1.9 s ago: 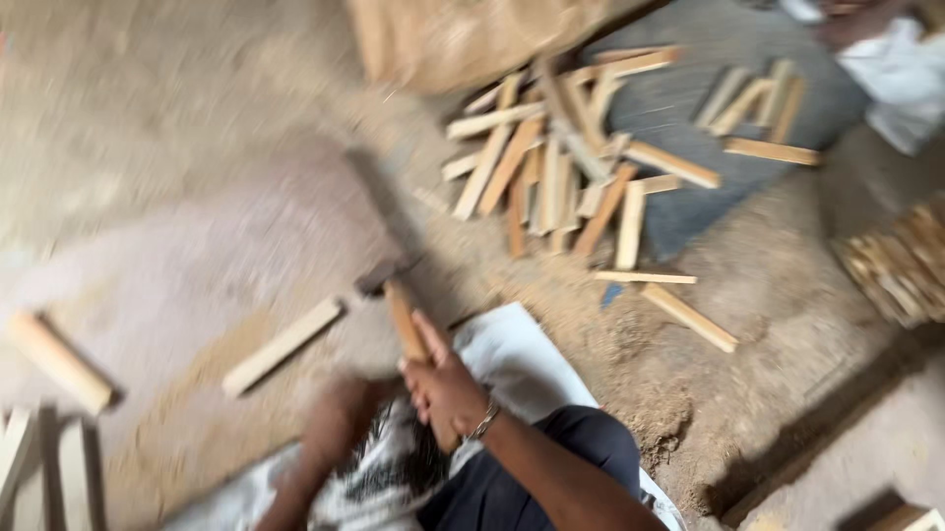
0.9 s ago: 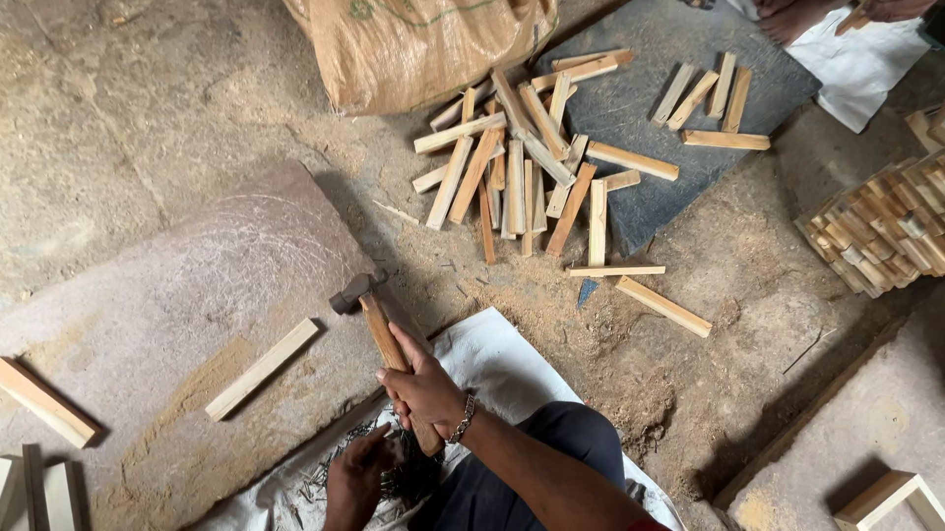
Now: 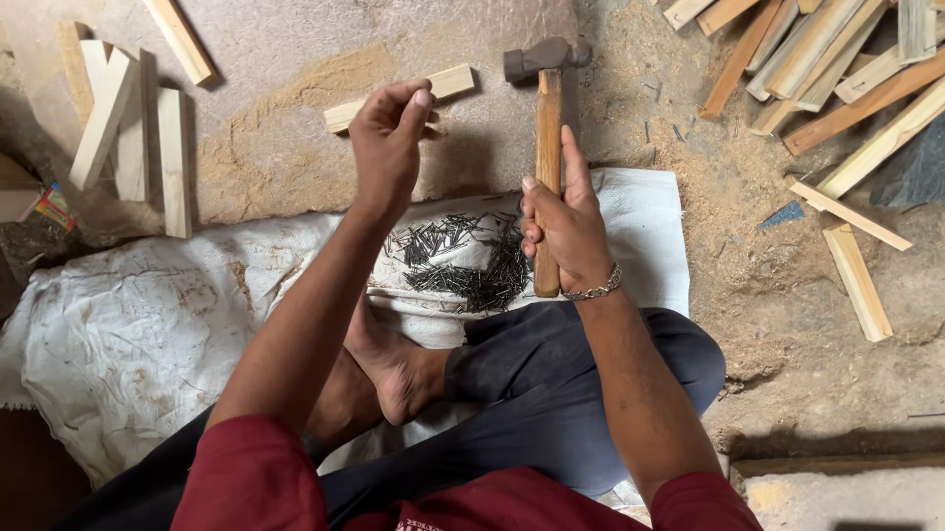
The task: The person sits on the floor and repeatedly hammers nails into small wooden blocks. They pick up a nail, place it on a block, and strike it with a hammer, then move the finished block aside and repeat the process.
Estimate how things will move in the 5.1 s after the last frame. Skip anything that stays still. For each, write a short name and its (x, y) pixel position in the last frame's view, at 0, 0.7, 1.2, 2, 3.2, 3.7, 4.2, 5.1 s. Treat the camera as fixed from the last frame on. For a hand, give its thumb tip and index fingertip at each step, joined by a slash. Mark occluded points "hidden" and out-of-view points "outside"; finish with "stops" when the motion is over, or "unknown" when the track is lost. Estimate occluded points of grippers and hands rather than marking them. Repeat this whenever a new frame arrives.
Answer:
ball-peen hammer with wooden handle: (548, 148) (543, 131) (521, 112) (488, 76) (539, 153) (545, 158) (540, 134) (518, 138)
pale wooden block: (399, 97) (385, 89) (372, 86) (358, 85) (426, 46) (375, 109) (402, 96) (371, 106)
left hand: (421, 99)/(428, 92) (448, 56)/(456, 51) (456, 60)/(454, 48) (455, 61)/outside (443, 42)/(446, 22) (330, 122)/(297, 120) (433, 122)/(407, 93) (493, 258)/(481, 259)
right hand: (527, 184)/(563, 129) (523, 172)/(561, 119) (508, 156)/(549, 79) (483, 163)/(499, 107) (517, 195)/(556, 139) (523, 194)/(560, 135) (522, 185)/(561, 117) (503, 189)/(533, 122)

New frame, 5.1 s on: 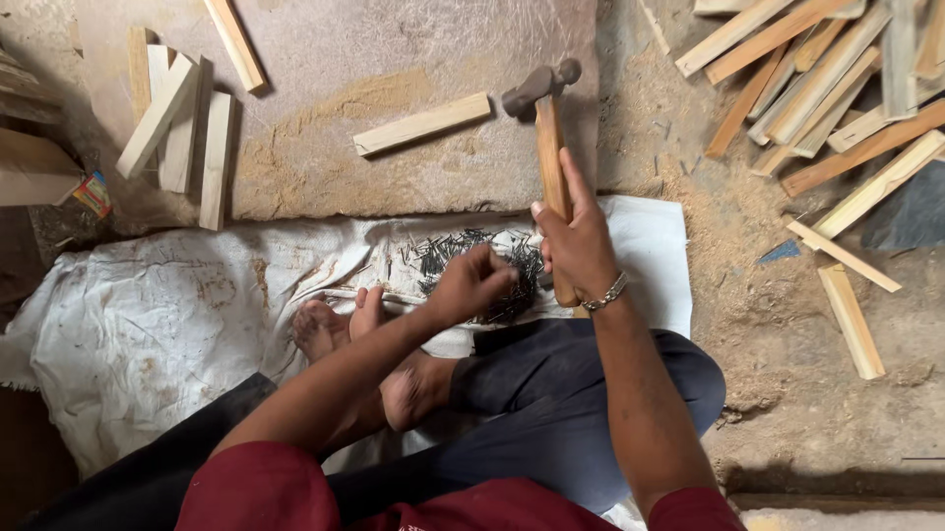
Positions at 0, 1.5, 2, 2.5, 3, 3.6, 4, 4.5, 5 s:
ball-peen hammer with wooden handle: (552, 165) (551, 153) (551, 149) (530, 110) (543, 99) (546, 161) (549, 169) (554, 151) (552, 152)
pale wooden block: (422, 125) (420, 120) (424, 112) (398, 103) (381, 95) (416, 112) outside (723, 40) (723, 40)
orange-brown wooden block: (235, 41) (235, 41) (235, 41) (235, 41) (235, 41) (235, 41) (235, 41) (235, 41) (386, 27)
left hand: (514, 275)/(502, 275) (468, 87)/(477, 81) (474, 90)/(483, 81) (476, 93)/(455, 37) (461, 97)/(425, 29) (444, 109)/(438, 56) (498, 68)/(491, 44) (319, 41)/(301, 22) (359, 84)/(376, 48)
right hand: (535, 209)/(566, 152) (536, 199)/(567, 144) (533, 196)/(565, 141) (515, 185)/(541, 127) (517, 184)/(546, 142) (523, 204)/(560, 155) (533, 199)/(559, 171) (535, 186)/(570, 144) (537, 186)/(569, 144)

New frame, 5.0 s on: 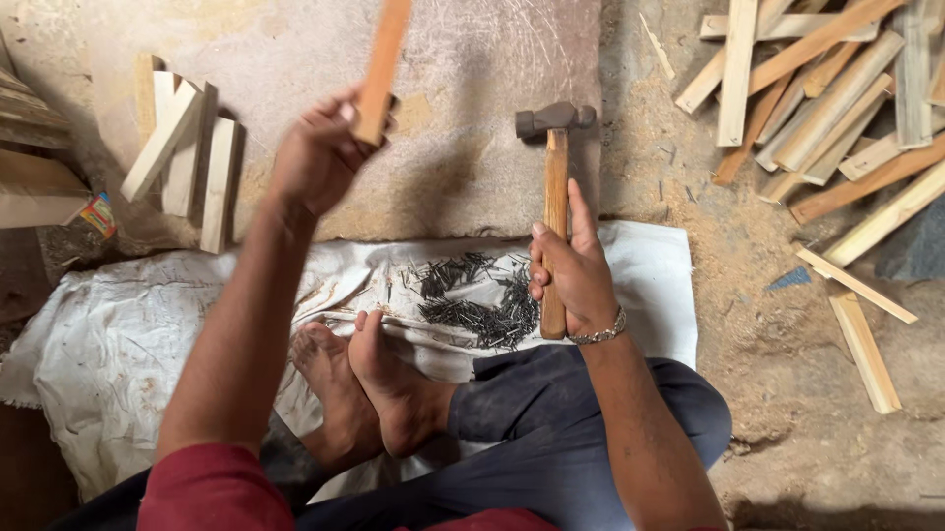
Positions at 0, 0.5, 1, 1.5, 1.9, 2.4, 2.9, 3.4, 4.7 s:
ball-peen hammer with wooden handle: (555, 192) (582, 198) (582, 194) (582, 196) (557, 190) (566, 196) (572, 195) (570, 190) (544, 171)
orange-brown wooden block: (382, 66) (457, 147) (452, 139) (441, 153) (441, 153) (441, 153) (433, 151) (428, 150) (417, 151)
left hand: (355, 120)/(374, 83) (398, 175)/(405, 158) (448, 152)/(446, 134) (511, 307)/(516, 290) (520, 324)/(513, 318) (492, 251)/(494, 239) (487, 123)/(497, 121) (485, 123)/(496, 122) (501, 130)/(457, 71)
right hand: (539, 228)/(573, 182) (562, 230)/(600, 186) (561, 229)/(599, 185) (561, 232)/(600, 186) (536, 244)/(571, 183) (543, 242)/(581, 186) (549, 240)/(586, 185) (547, 236)/(584, 183) (533, 236)/(553, 175)

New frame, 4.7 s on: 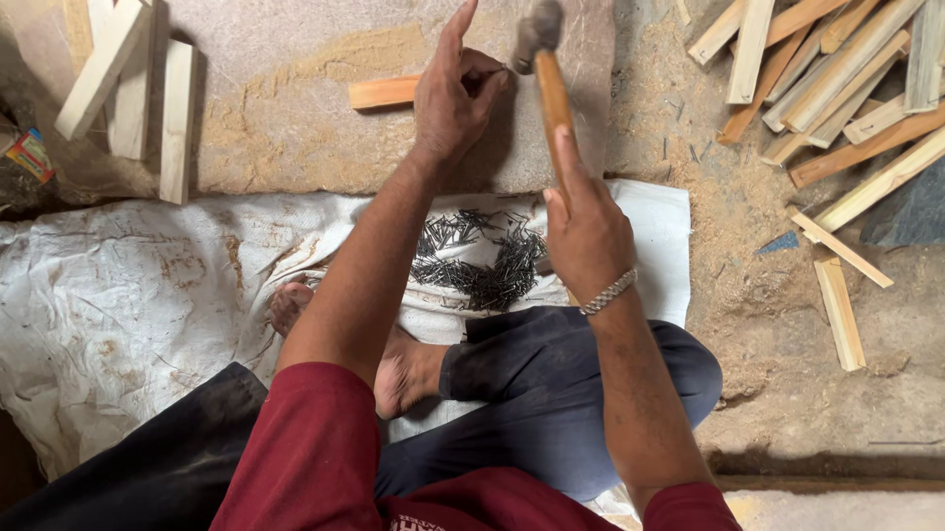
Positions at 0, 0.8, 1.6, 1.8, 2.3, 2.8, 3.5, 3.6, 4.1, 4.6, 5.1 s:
ball-peen hammer with wooden handle: (558, 118) (584, 154) (591, 152) (591, 147) (597, 149) (590, 154) (592, 153) (595, 150) (597, 150) (597, 139) (592, 135)
orange-brown wooden block: (416, 90) (428, 94) (431, 71) (432, 69) (449, 101) (449, 101) (449, 101) (449, 101) (449, 101) (438, 100) (434, 98)
left hand: (505, 72)/outside (489, 84)/(499, 26) (403, 81)/(378, 59) (444, 85)/(438, 60) (518, 286)/(504, 270) (508, 293)/(500, 286) (505, 245)/(500, 250) (508, 240)/(509, 243) (509, 123)/(507, 131) (508, 72)/(513, 69) (515, 77)/(515, 66)
right hand: (541, 190)/(568, 122) (562, 216)/(601, 150) (568, 203)/(607, 141) (571, 197)/(612, 135) (573, 197)/(614, 134) (566, 195)/(608, 128) (567, 192)/(612, 126) (570, 198)/(612, 133) (573, 201)/(614, 133) (571, 195)/(613, 130) (567, 188)/(609, 122)

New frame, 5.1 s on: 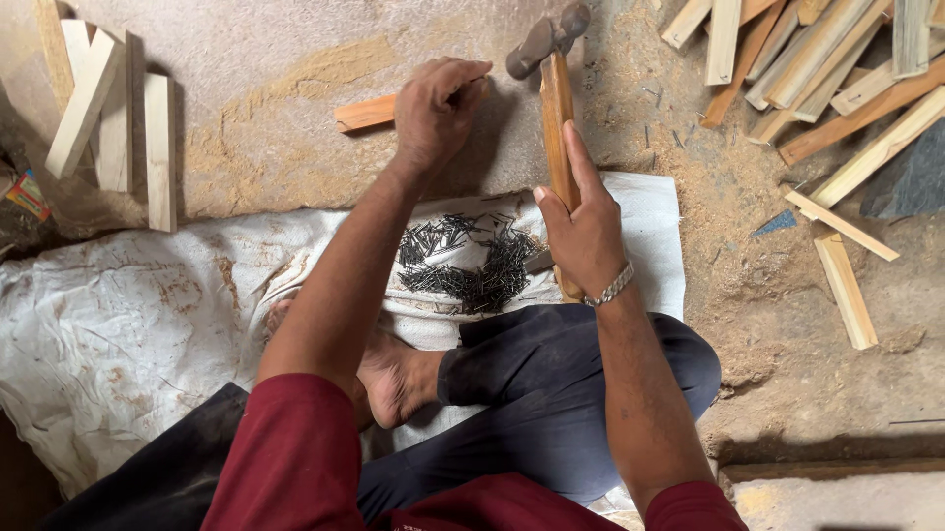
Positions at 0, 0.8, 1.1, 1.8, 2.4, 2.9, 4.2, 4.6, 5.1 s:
ball-peen hammer with wooden handle: (558, 130) (526, 118) (539, 102) (553, 156) (565, 168) (562, 144) (568, 139) stops
orange-brown wooden block: (402, 106) (396, 105) (402, 105) (418, 106) hidden hidden (843, 18) stops
pale wooden block: (160, 153) (160, 153) (160, 153) (160, 153) (160, 153) (175, 134) (425, 100) stops
left hand: (483, 78)/(482, 66) (486, 80)/(434, 3) (473, 83)/(424, 5) (438, 109)/(433, 52) (680, 8)/outside (189, 147)/(164, 138) (503, 299)/(497, 281) (504, 287)/(495, 276) (501, 287)/(495, 279)
right hand: (539, 186)/(574, 115) (515, 192)/(539, 129) (522, 193)/(550, 137) (527, 202)/(570, 144) (539, 184)/(571, 126) (547, 179)/(581, 125) (543, 185)/(585, 122) stops

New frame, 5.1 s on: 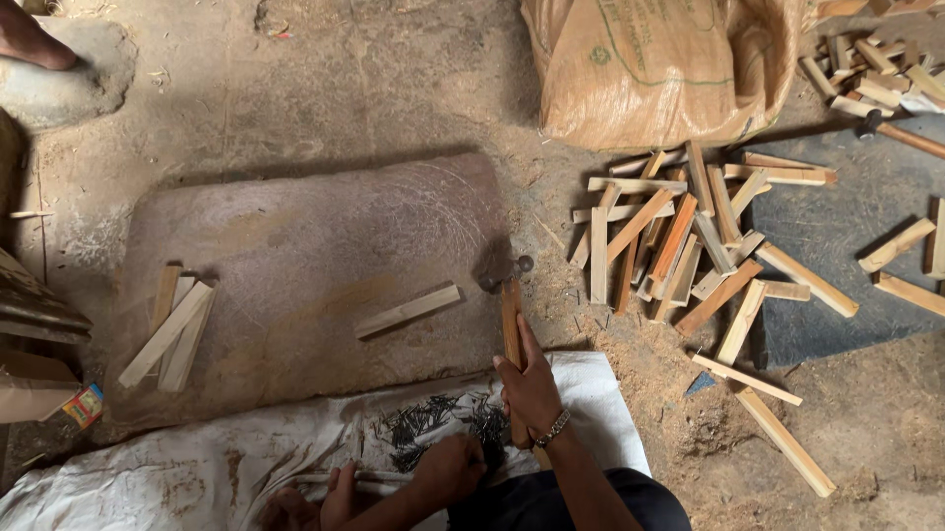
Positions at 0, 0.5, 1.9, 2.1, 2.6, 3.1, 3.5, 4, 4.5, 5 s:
ball-peen hammer with wooden handle: (512, 332) (511, 330) (513, 324) (513, 324) (497, 310) (487, 304) (476, 321) (488, 323) (509, 346) (512, 337)
pale wooden block: (408, 311) (408, 311) (405, 312) (405, 313) (401, 313) (397, 312) (394, 311) (403, 311) (436, 297) (393, 345)
left hand: (480, 471)/(474, 465) (476, 436)/(476, 433) (442, 289)/(450, 284) (442, 290)/(448, 285) (454, 292)/(445, 271) (451, 293)/(421, 256) (435, 293)/(414, 254) (433, 299)/(422, 257) (430, 275)/(426, 263) (376, 347)/(367, 329)
right hand: (498, 360)/(523, 316) (496, 359)/(525, 315) (498, 360)/(525, 318) (497, 360)/(524, 318) (488, 358)/(506, 310) (485, 358)/(498, 316) (480, 371)/(485, 325) (488, 372)/(497, 321) (495, 375)/(520, 330) (498, 370)/(521, 325)

